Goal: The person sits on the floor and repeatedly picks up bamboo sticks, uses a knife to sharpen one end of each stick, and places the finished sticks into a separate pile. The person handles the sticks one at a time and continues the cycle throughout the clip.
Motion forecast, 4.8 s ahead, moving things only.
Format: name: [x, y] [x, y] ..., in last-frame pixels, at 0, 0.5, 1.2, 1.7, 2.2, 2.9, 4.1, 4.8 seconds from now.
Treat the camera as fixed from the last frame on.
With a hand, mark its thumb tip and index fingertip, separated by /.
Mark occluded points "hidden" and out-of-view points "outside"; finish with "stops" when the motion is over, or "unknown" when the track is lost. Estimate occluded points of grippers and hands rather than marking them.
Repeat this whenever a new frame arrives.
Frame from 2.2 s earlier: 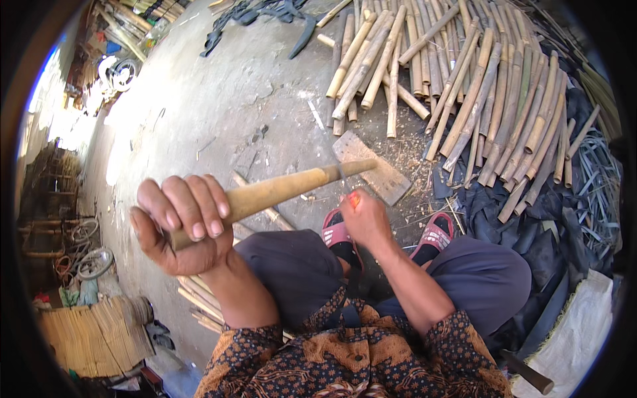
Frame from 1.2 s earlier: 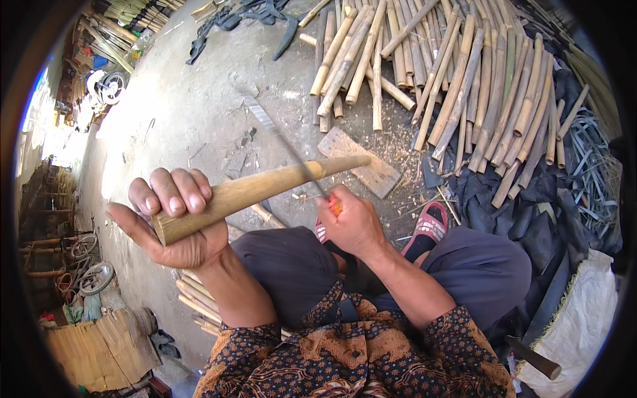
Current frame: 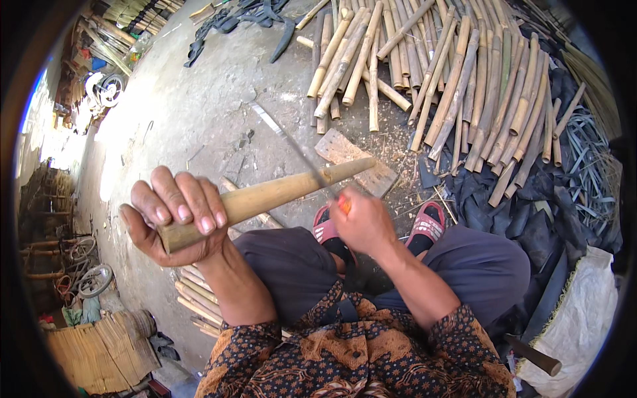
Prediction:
knife with orange handle: [305, 161] [342, 158] [332, 158] [295, 160] [342, 157] [321, 164] [380, 179] [382, 175]
yellowish bamboo stick: [274, 194] [270, 198] [268, 191] [279, 187] [284, 187] [290, 199] [228, 208] [213, 256]
left hand: [118, 212]/[161, 224] [120, 197]/[161, 217] [114, 195]/[158, 201] [113, 204]/[158, 198] [111, 227]/[154, 201] [101, 221]/[161, 247] [263, 214]/[257, 225] [231, 239]/[226, 243]
right hand: [329, 204]/[340, 202] [354, 196]/[362, 199] [343, 195]/[351, 196] [335, 202]/[344, 202] [345, 196]/[355, 199] [337, 204]/[348, 204] [388, 209]/[395, 214] [390, 207]/[398, 212]

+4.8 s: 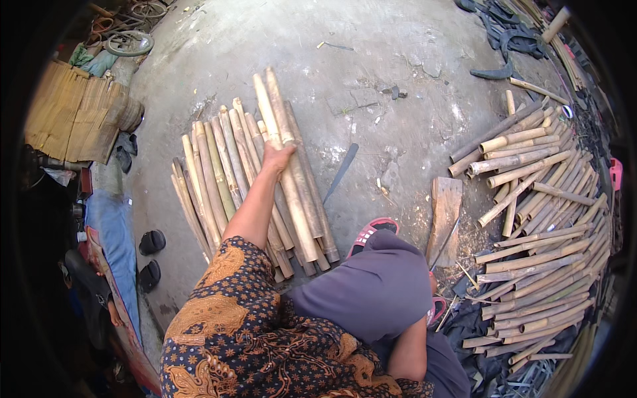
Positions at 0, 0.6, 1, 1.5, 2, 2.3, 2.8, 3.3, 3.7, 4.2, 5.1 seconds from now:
knife with orange handle: [443, 247] [436, 248] [436, 244] [429, 243] [431, 244] [438, 246] [441, 245] [432, 244] [430, 236] [425, 240] [481, 244]
yellowish bamboo stick: [280, 159] [321, 158] [321, 158] [321, 158] [321, 158] [321, 158] [321, 158] [321, 158] [321, 158] [321, 158] hidden
pale thin bamboo stick: [511, 197] [511, 197] [511, 197] [514, 190] [541, 174] [464, 128] [281, 175] [289, 150] hidden hidden hidden
thick tan bamboo stick: hidden hidden hidden hidden [505, 188] [505, 188] [505, 188] [505, 188] [505, 188] [543, 182] [479, 156]
left hand: [294, 148]/[283, 143] [321, 147]/[308, 132] [486, 186]/[476, 181] [489, 199]/[484, 199] [465, 222]/[465, 211] [420, 183]/[415, 176] [298, 196]/[284, 189] [363, 180]/[358, 170] [513, 209]/[506, 196] [518, 210]/[510, 192] unknown
right hand: [421, 270]/[420, 279] [416, 265]/[410, 274] [414, 258]/[407, 265] [409, 263]/[404, 270] [411, 263]/[408, 269] [418, 264]/[413, 271] [422, 263]/[416, 272] [412, 262]/[407, 268] [409, 258]/[403, 263] [409, 259]/[402, 264] [454, 259]/[451, 260]

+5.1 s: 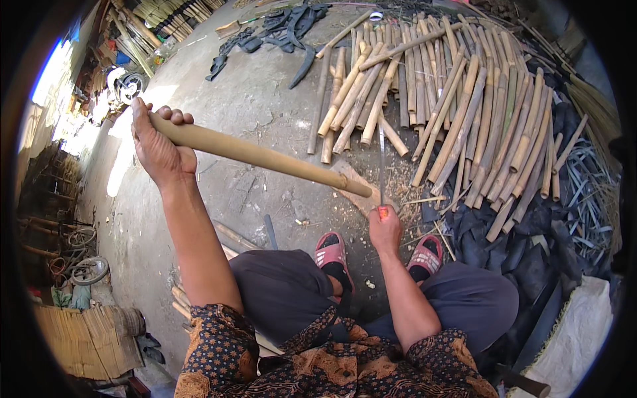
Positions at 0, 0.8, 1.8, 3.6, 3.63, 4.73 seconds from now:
knife with orange handle: [382, 177] [353, 189] [367, 199] [343, 190] [353, 189] [352, 188]
thick tan bamboo stick: [261, 156] [264, 181] [266, 179] [266, 183] stops
left hand: [139, 103]/[151, 107] [150, 144]/[167, 136] [144, 146]/[165, 137] [136, 153]/[156, 147] [135, 154]/[156, 147] [133, 154]/[163, 150]
right hand: [375, 209]/[379, 211] [350, 221]/[356, 226] [360, 222]/[363, 229] [352, 220]/[354, 223] stops

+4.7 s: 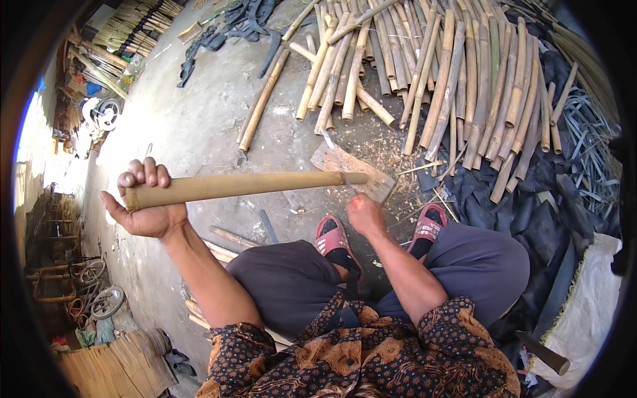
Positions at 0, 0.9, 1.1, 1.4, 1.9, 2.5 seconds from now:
knife with orange handle: [340, 169] [334, 167] [352, 170] [342, 169] [375, 190] [376, 183]
thick tan bamboo stick: [249, 184] [253, 180] [253, 180] [255, 175] [261, 151] [240, 278]
left hand: [104, 195]/[129, 184] [117, 178]/[133, 175] [116, 177]/[133, 174] [111, 178]/[134, 162] [279, 151]/[275, 147] [244, 271]/[230, 280]
right hand: [347, 199]/[351, 201] [348, 200]/[353, 201] [355, 202]/[358, 202] [354, 203]/[358, 206] [377, 212]/[381, 214] [379, 212]/[385, 215]

